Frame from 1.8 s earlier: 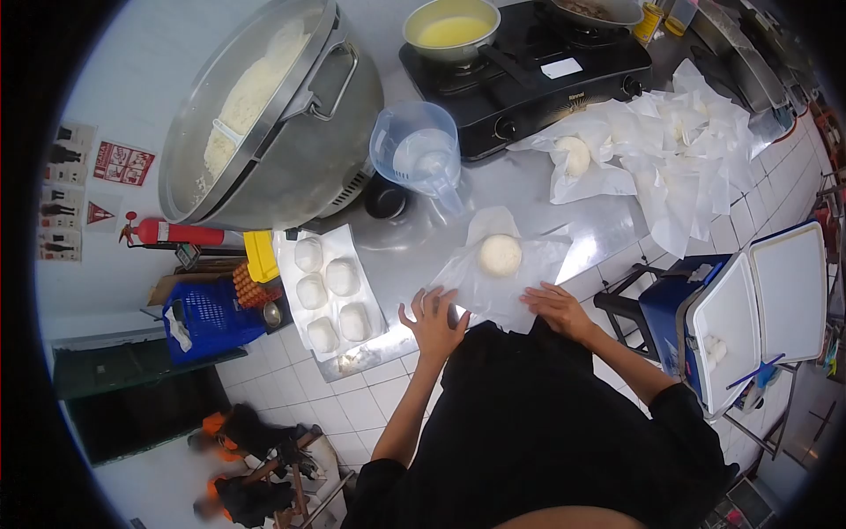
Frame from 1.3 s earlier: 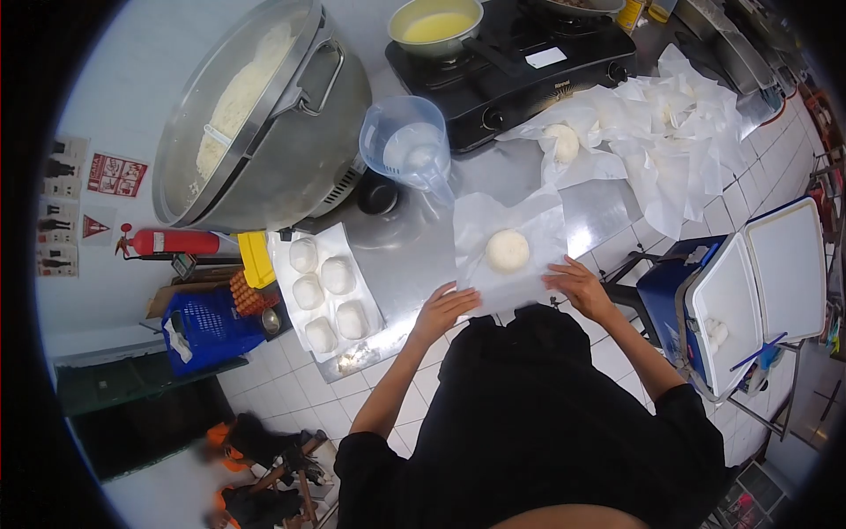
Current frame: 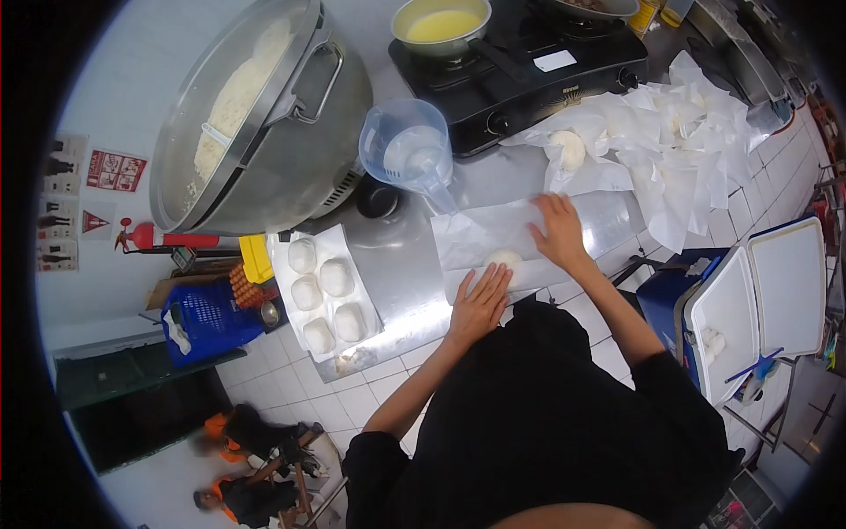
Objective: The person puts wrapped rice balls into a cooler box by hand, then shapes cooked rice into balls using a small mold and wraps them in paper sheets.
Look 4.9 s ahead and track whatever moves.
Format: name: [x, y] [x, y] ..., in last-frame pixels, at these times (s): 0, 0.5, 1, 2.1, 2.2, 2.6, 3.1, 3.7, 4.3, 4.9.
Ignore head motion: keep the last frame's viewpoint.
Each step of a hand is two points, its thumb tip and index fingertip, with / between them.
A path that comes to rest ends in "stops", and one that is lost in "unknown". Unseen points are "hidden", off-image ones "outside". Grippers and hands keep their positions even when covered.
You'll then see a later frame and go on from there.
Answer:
rice ball in white paper wrapper: [502, 264] [496, 268] [500, 273] [505, 273] [504, 273] [501, 272] [503, 269] [497, 280] [463, 286] [424, 283]
left hand: [504, 298]/[510, 273] [500, 294]/[506, 272] [436, 280]/[438, 278] [493, 301]/[493, 284] [492, 303]/[489, 288] [477, 284]/[477, 274] [478, 276]/[476, 275] [474, 273]/[475, 272] [475, 280]/[454, 276] [400, 270]/[402, 267]
right hand: [532, 223]/[534, 204] [518, 268]/[512, 265] [522, 280]/[514, 272] [542, 288]/[528, 270] [537, 294]/[528, 271] [533, 273]/[522, 258] [525, 263]/[514, 243] [518, 284]/[491, 259] [479, 287]/[462, 272] [438, 274]/[430, 250]

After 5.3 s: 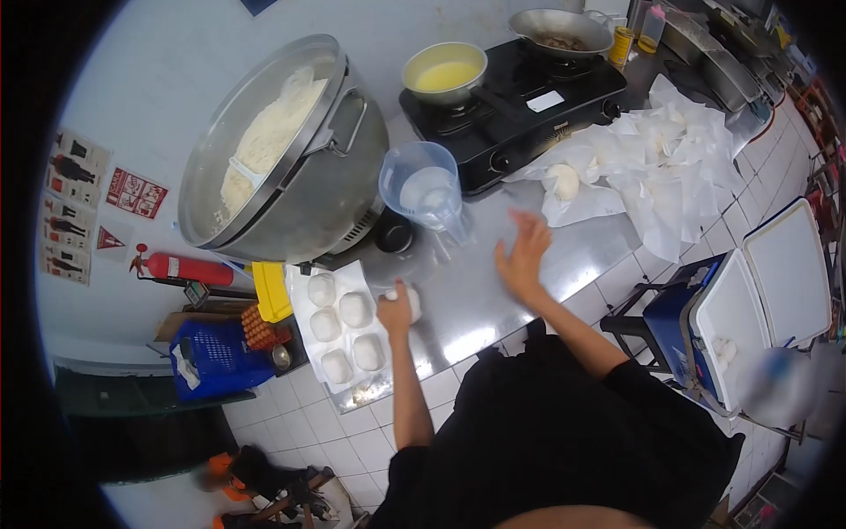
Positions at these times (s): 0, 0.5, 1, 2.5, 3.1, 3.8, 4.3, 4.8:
rice ball in white paper wrapper: [563, 183] [554, 202] [531, 277] [521, 276] [520, 288] [528, 290] [529, 291] [528, 285]
left hand: [396, 280]/[390, 296] [484, 288]/[485, 272] [478, 328]/[487, 321] [533, 299]/[535, 275] [473, 287]/[470, 278] [501, 309]/[508, 298] [512, 318]/[515, 309] [507, 297]/[505, 289]
right hand: [503, 244]/[518, 211] [547, 261]/[540, 258] [579, 319]/[578, 315] [533, 236]/[527, 228] [554, 284]/[543, 273] [565, 285]/[551, 279] [567, 295]/[550, 285] [546, 269]/[531, 247]

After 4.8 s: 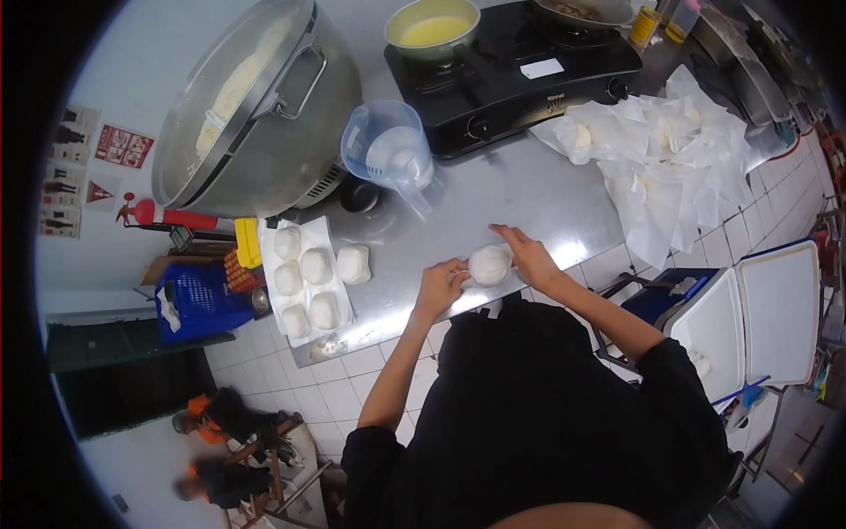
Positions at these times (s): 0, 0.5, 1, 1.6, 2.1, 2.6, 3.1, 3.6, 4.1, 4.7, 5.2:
rice ball in white paper wrapper: [489, 264] [487, 264] [466, 278] [425, 279] [355, 316] stops
rice ball in white paper wrapper: [580, 138] [580, 138] [580, 138] [580, 138] [583, 131] [560, 162] [521, 232] [499, 246] stops
left hand: [466, 274]/[465, 266] [466, 256]/[463, 245] [473, 277]/[459, 267] [400, 264]/[420, 264] [345, 293]/[347, 307] [461, 257]/[466, 240] [462, 269]/[460, 255] [455, 291]/[458, 286] [453, 241]/[447, 255] [508, 283]/[518, 273] [498, 291]/[515, 274]
right hand: [510, 252]/[496, 226] [506, 265]/[473, 240] [479, 287]/[459, 259] [443, 275]/[431, 248] [551, 137]/[581, 110] [532, 211]/[531, 201] [558, 295]/[555, 292] [554, 281]/[554, 280] [559, 234]/[559, 240] [560, 242]/[565, 248] [563, 248]/[566, 252]

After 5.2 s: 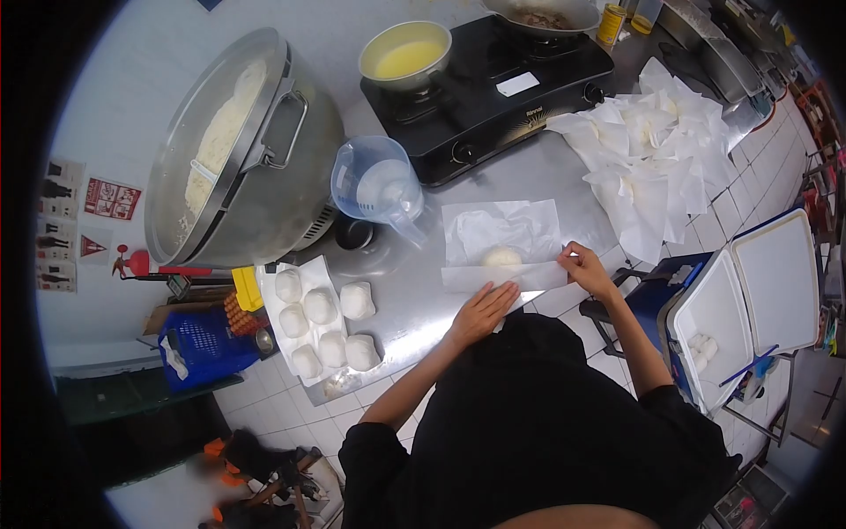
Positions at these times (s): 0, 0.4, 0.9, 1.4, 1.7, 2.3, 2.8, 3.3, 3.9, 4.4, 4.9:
rice ball in white paper wrapper: [501, 263] [501, 263] [490, 260] [489, 266] [482, 276] [489, 273] [491, 275] [490, 274] [487, 269] [480, 284] [442, 289]
left hand: [502, 310]/[516, 292] [497, 303]/[513, 281] [498, 291]/[511, 269] [459, 250]/[457, 238] [423, 275]/[422, 264] [498, 296]/[500, 282] [499, 297]/[500, 284] [466, 291]/[466, 278] [465, 275]/[462, 273] [463, 281]/[463, 272] [456, 289]/[442, 283]
right hand: [559, 259]/[563, 263] [512, 218]/[507, 195] [507, 251]/[505, 246] [519, 271]/[504, 258] [512, 280]/[496, 272] [527, 249]/[511, 234] [538, 269]/[513, 254] [523, 276]/[512, 258] [505, 257]/[488, 237] [497, 289]/[480, 263] [463, 281]/[453, 266]

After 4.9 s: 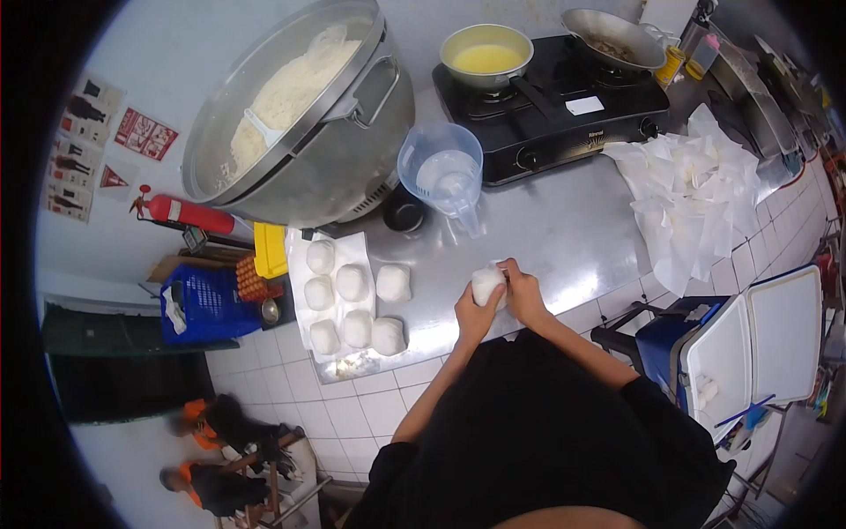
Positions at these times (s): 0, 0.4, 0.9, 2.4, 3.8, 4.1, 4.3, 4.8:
rice ball in white paper wrapper: [488, 284] [468, 283] [424, 316] stops
rice ball in white paper wrapper: [665, 216] [665, 216] [675, 216] [562, 269] [559, 262] stops
small torn scrap of white paper: hidden hidden hidden hidden hidden [474, 287] [478, 301] [494, 312]
left hand: [500, 287]/[485, 280] [451, 273]/[457, 267] [408, 297]/[399, 305] [517, 293]/[517, 296] [477, 278]/[475, 285] [483, 278]/[475, 277] [476, 307]/[471, 306] [541, 285]/[534, 282]
right hand: [506, 281]/[500, 265] [481, 274]/[476, 266] [661, 228]/[684, 201] [597, 284]/[597, 277] [580, 240]/[582, 242] [587, 240]/[589, 243] stops

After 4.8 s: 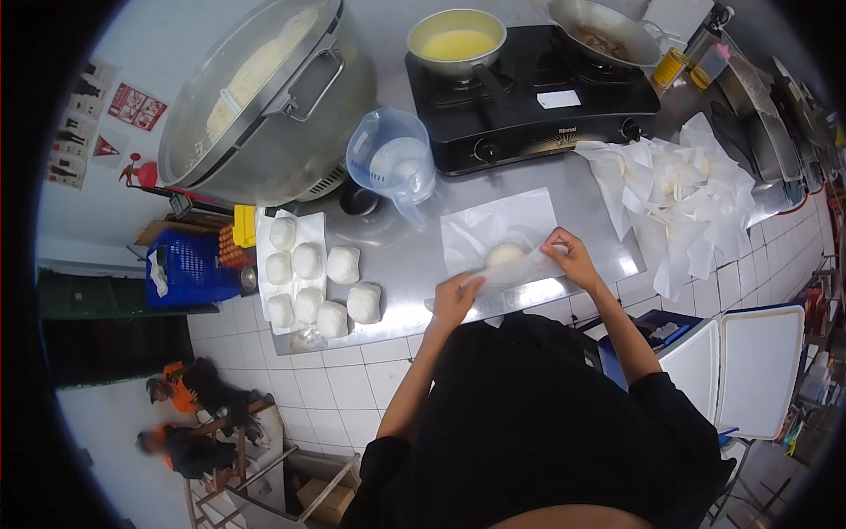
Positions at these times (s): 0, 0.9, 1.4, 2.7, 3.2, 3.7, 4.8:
rice ball in white paper wrapper: [506, 261] [503, 254] [511, 260] [506, 271] [504, 271] [499, 269] [486, 274]
left hand: [484, 284]/[479, 279] [508, 288]/[522, 267] [497, 257]/[506, 245] [474, 291]/[481, 288] [477, 290]/[479, 279] [475, 275]/[473, 269] [500, 274]/[476, 265]
right hand: [542, 248]/[547, 249] [526, 225]/[530, 203] [526, 250]/[516, 246] [541, 277]/[527, 269] [538, 269]/[520, 255] [521, 259]/[507, 234] [502, 277]/[493, 257]

